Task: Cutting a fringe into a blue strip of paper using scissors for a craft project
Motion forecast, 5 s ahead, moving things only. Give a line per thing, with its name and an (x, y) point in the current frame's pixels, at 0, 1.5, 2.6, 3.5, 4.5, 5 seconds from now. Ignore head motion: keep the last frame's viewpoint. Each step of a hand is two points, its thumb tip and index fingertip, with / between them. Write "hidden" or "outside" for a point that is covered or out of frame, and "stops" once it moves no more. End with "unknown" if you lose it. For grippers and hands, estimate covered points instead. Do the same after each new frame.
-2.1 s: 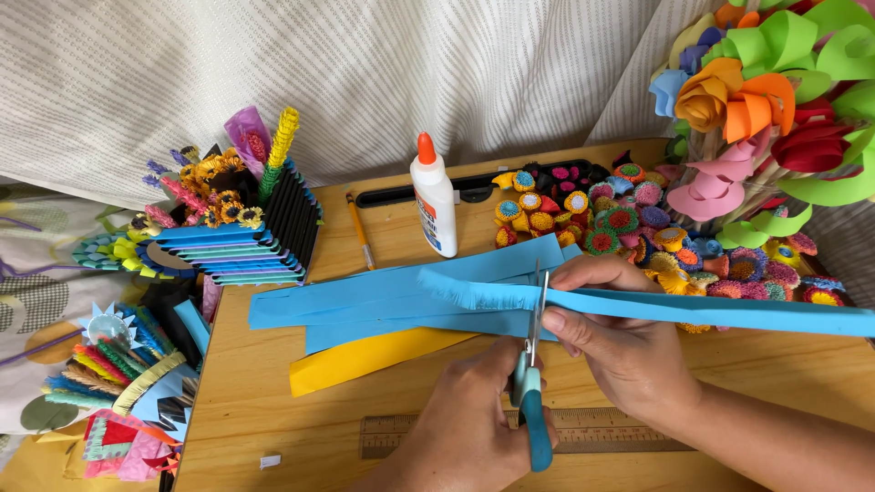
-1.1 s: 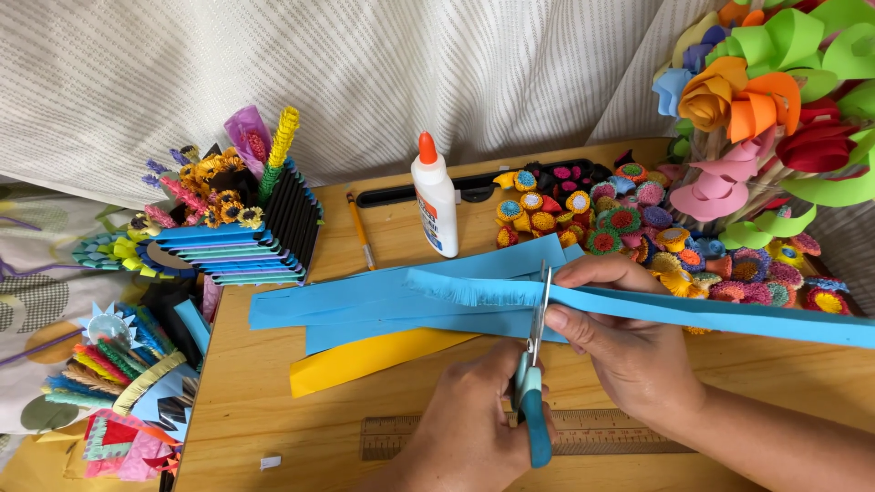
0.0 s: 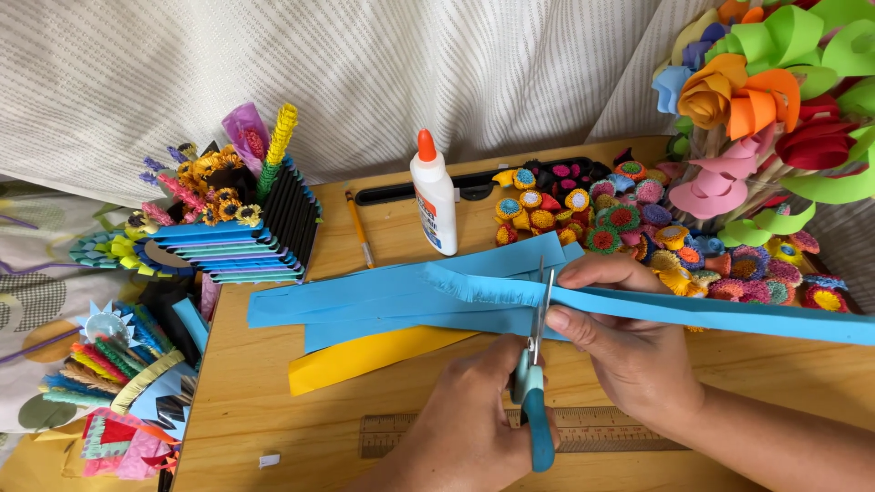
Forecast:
teal-handled scissors: (533, 364) (533, 362) (533, 365) (498, 388) (491, 393) (491, 393)
fringed blue paper strip: (645, 307) (640, 301) (640, 302) (646, 257) (611, 284) (619, 296)
left hand: (554, 415)/(533, 384) (553, 414)/(542, 380) (555, 421)/(536, 384) (452, 420)/(460, 376) (487, 332)/(484, 331) (498, 341)/(489, 338)
right hand: (556, 318)/(572, 287) (554, 317)/(569, 285) (551, 321)/(566, 288) (574, 265)/(571, 249) (538, 326)/(523, 313) (516, 359)/(509, 314)

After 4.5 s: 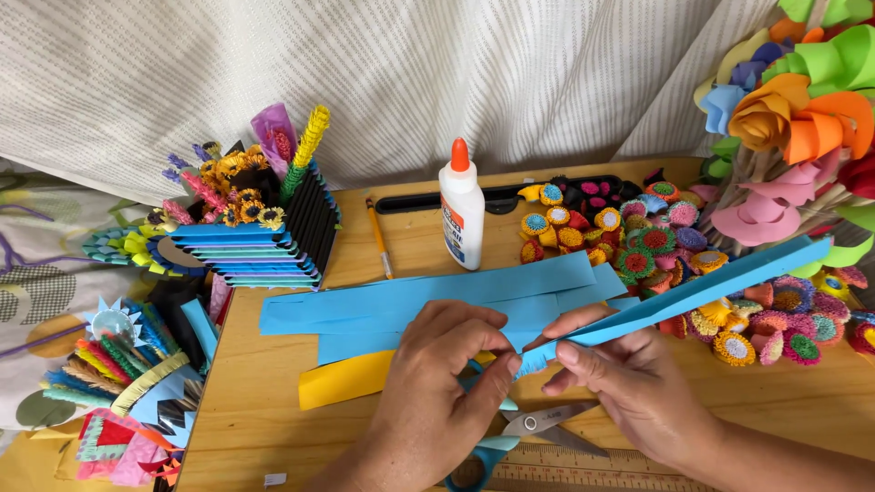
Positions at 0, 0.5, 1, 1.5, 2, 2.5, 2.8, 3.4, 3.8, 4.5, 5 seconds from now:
fringed blue paper strip: (649, 313) (657, 326) (650, 322) (661, 341) (655, 334) (664, 338) (663, 336) (669, 335) (659, 329) (666, 329) (667, 325)
left hand: (513, 357)/(510, 356) (524, 367)/(515, 364) stops
right hand: (565, 353)/(548, 337) (539, 386)/(532, 338) (542, 383)/(533, 342) (536, 394)/(529, 342) (542, 380)/(531, 337) (537, 390)/(528, 339) (539, 385)/(527, 341) (534, 390)/(528, 335) (540, 392)/(525, 329) (537, 392)/(526, 336) (542, 373)/(528, 331)

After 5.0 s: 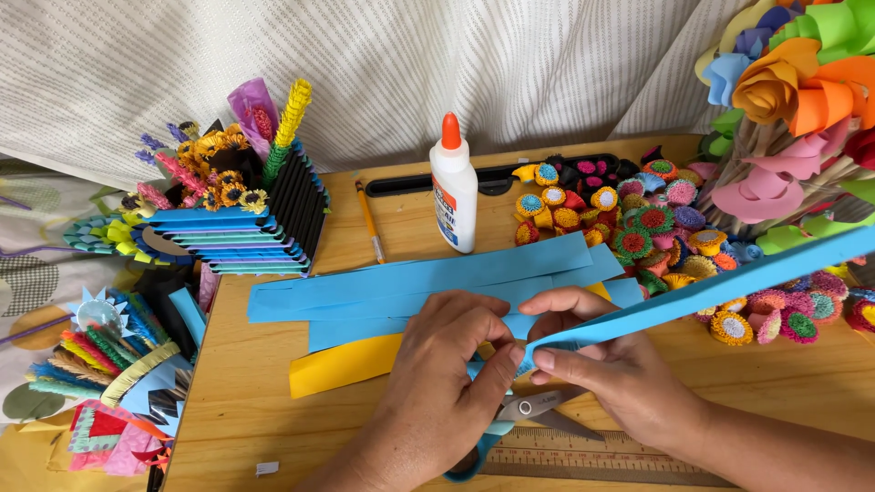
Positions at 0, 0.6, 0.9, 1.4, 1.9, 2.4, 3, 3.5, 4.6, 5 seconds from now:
teal-handled scissors: (510, 410) (510, 410) (510, 410) (510, 410) (510, 410) (510, 410) (510, 410) (508, 412) (543, 366) (547, 365)
fringed blue paper strip: (666, 306) (655, 309) (659, 307) (651, 306) (648, 305) (642, 309) (619, 327) (633, 305) (699, 256) (712, 276)
left hand: (515, 351)/(507, 355) (516, 348)/(509, 355) (520, 347)/(511, 355) (516, 352)/(508, 358) (513, 352)/(507, 356) (515, 354)/(509, 355) (430, 323)/(422, 327) (462, 439)/(478, 397) (556, 444)/(544, 382) (591, 448)/(535, 403)
right hand: (538, 357)/(523, 315) (526, 384)/(517, 316) (533, 358)/(518, 316) (526, 377)/(514, 318) (529, 377)/(512, 317) (527, 377)/(516, 318) (550, 338)/(536, 321) (571, 304)/(556, 290) (635, 242)/(627, 234) (630, 264)/(631, 246)

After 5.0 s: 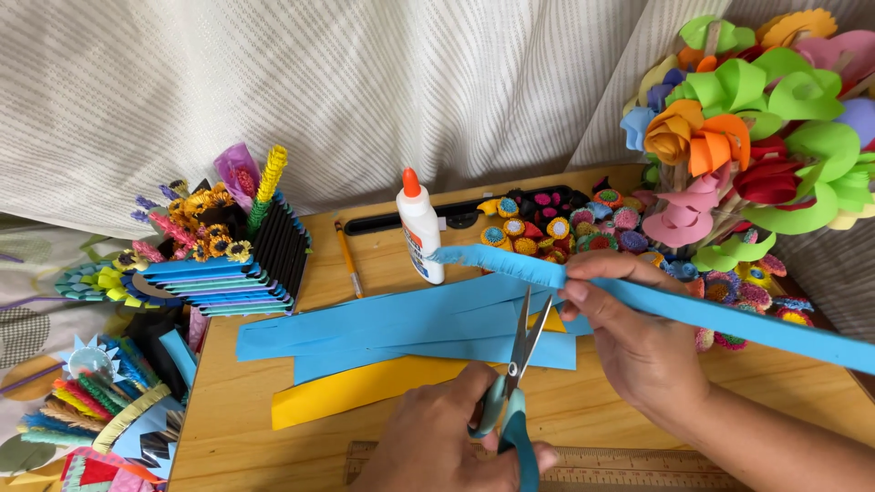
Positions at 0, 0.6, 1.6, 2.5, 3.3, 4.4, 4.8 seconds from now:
fringed blue paper strip: (640, 298) (615, 327) (611, 326) (613, 327) stops
left hand: (549, 457)/(502, 420) (539, 437)/(523, 377) (538, 434)/(514, 390) (533, 434)/(518, 397) (534, 436)/(520, 397) (535, 438)/(519, 407) (524, 431)/(516, 401)
right hand: (574, 291)/(573, 275) (545, 329)/(551, 318) (548, 328)/(556, 319) stops

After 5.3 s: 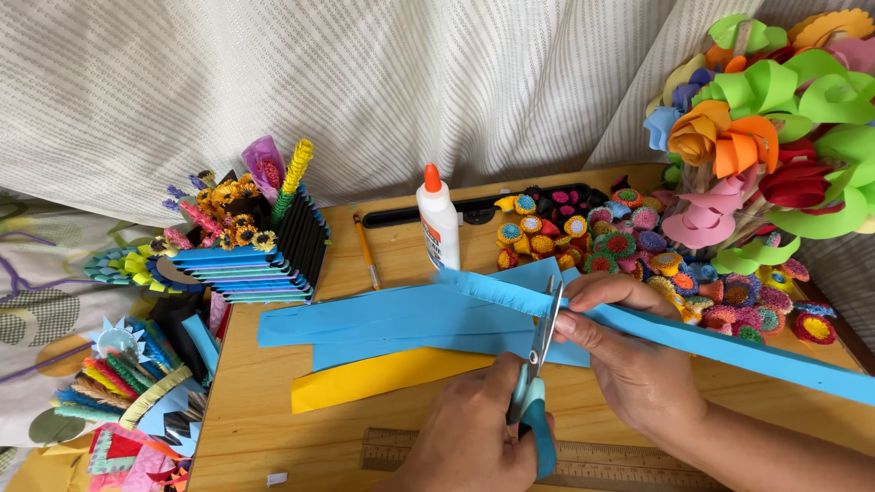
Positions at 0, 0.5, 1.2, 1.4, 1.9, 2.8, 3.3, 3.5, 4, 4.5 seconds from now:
left hand: (540, 423)/(528, 395) (549, 434)/(532, 398) (530, 432)/(524, 404) (548, 440)/(528, 407) (545, 434)/(524, 412) (547, 438)/(532, 405) (541, 432)/(530, 403) (538, 433)/(521, 406) (545, 441)/(528, 403) (549, 441)/(536, 396)

